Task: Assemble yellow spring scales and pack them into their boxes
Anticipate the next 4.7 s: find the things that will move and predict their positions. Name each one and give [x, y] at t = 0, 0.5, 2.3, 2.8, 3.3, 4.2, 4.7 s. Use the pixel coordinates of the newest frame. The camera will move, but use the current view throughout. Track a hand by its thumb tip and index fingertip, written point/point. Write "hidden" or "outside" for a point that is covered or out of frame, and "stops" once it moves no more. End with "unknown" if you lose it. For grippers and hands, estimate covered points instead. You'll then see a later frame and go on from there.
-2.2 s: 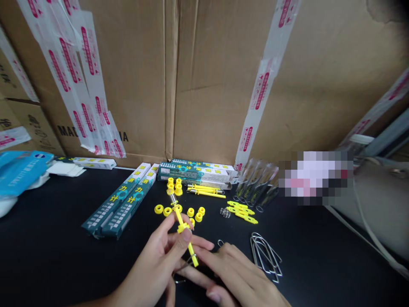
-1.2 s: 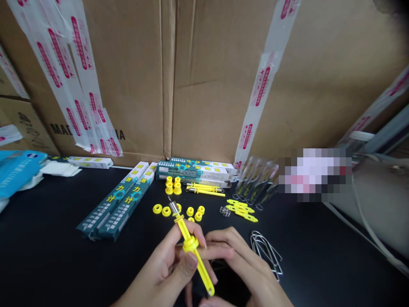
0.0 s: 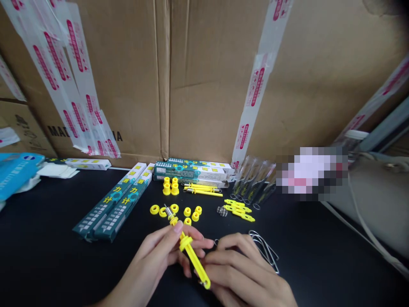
yellow plunger rod with metal spring: [188, 247] [187, 247] [187, 265] [187, 269] [184, 270] [180, 278] [180, 274]
flat yellow slotted connector: [243, 217] [243, 217] [243, 217] [243, 217] [243, 217] [242, 218] [231, 225]
left hand: [195, 223]/[201, 238] [188, 220]/[196, 235] [208, 240]/[209, 247] [205, 239]/[210, 248] [214, 249]/[209, 247] [206, 245]/[197, 252] [207, 238]/[198, 251]
right hand: [204, 275]/[199, 279] outside/[201, 283] unknown

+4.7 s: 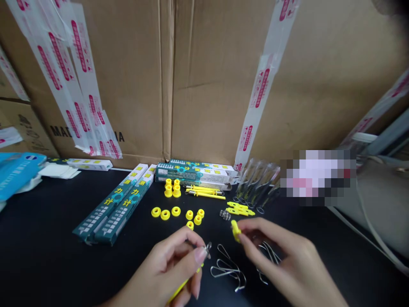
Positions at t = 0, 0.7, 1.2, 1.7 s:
flat yellow slotted connector: [236, 230] [232, 250] [232, 262] [230, 266]
left hand: [212, 245]/[202, 257] [213, 255]/[214, 276] unknown
right hand: [239, 236]/[233, 235] [225, 250]/[225, 250] [226, 262]/[229, 269] [226, 263]/[227, 271]

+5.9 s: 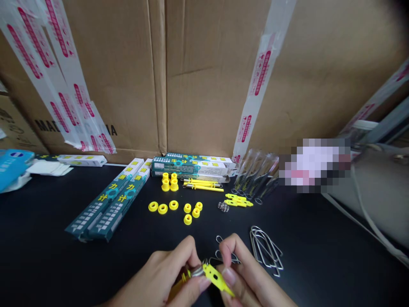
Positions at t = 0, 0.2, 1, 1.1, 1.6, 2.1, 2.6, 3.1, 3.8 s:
yellow plunger rod with metal spring: [180, 283] [181, 280] [183, 287] [183, 289] [179, 290] [176, 292] hidden hidden hidden
flat yellow slotted connector: hidden hidden [226, 260] [226, 261] [221, 256] [209, 241] [210, 245] [209, 243] [212, 252]
small metal nut: hidden hidden hidden hidden hidden [227, 209] [228, 208] [225, 234] [216, 248]
left hand: [204, 275]/[196, 285] [208, 270]/[195, 281] [208, 281]/[198, 287] [209, 285]/[201, 288] [221, 273]/[217, 282] [214, 248]/[198, 265] [213, 256]/[200, 270] [209, 255]/[200, 269] [215, 266]/[200, 279]

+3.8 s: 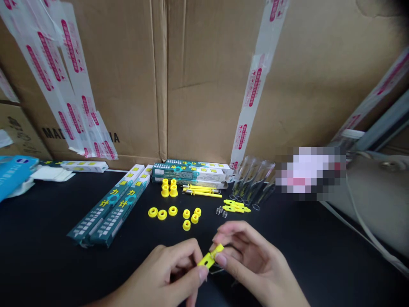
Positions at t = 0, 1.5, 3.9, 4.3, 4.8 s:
yellow plunger rod with metal spring: hidden [206, 252] hidden hidden [183, 282]
flat yellow slotted connector: [210, 257] [239, 214] [208, 259] [203, 254] [199, 247]
left hand: [213, 271]/[199, 285] [209, 265]/[203, 259] [212, 278]/[202, 289] [215, 261]/[197, 277] [206, 241]/[196, 266]
right hand: [217, 253]/[220, 234] [243, 211]/[236, 206] [204, 268]/[196, 249] [244, 226]/[244, 220] [264, 184]/[271, 180]

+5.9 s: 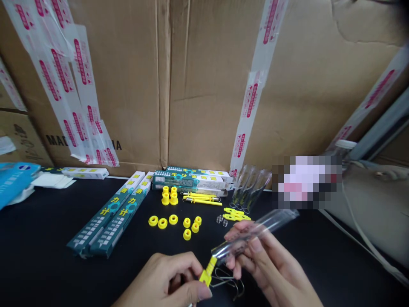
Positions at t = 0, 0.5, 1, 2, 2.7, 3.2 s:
yellow plunger rod with metal spring: hidden hidden outside [215, 295] [224, 282] [211, 260]
flat yellow slotted connector: [208, 271] [213, 279] [212, 275] [228, 248] [242, 232] [248, 227]
clear plastic scale tube: [256, 233] [247, 243] [237, 253] [267, 240] [286, 231] [292, 229]
left hand: [212, 288]/[198, 298] [206, 288]/[183, 264] [212, 286]/[181, 247] outside/[207, 252] outside [207, 273]/[210, 291]

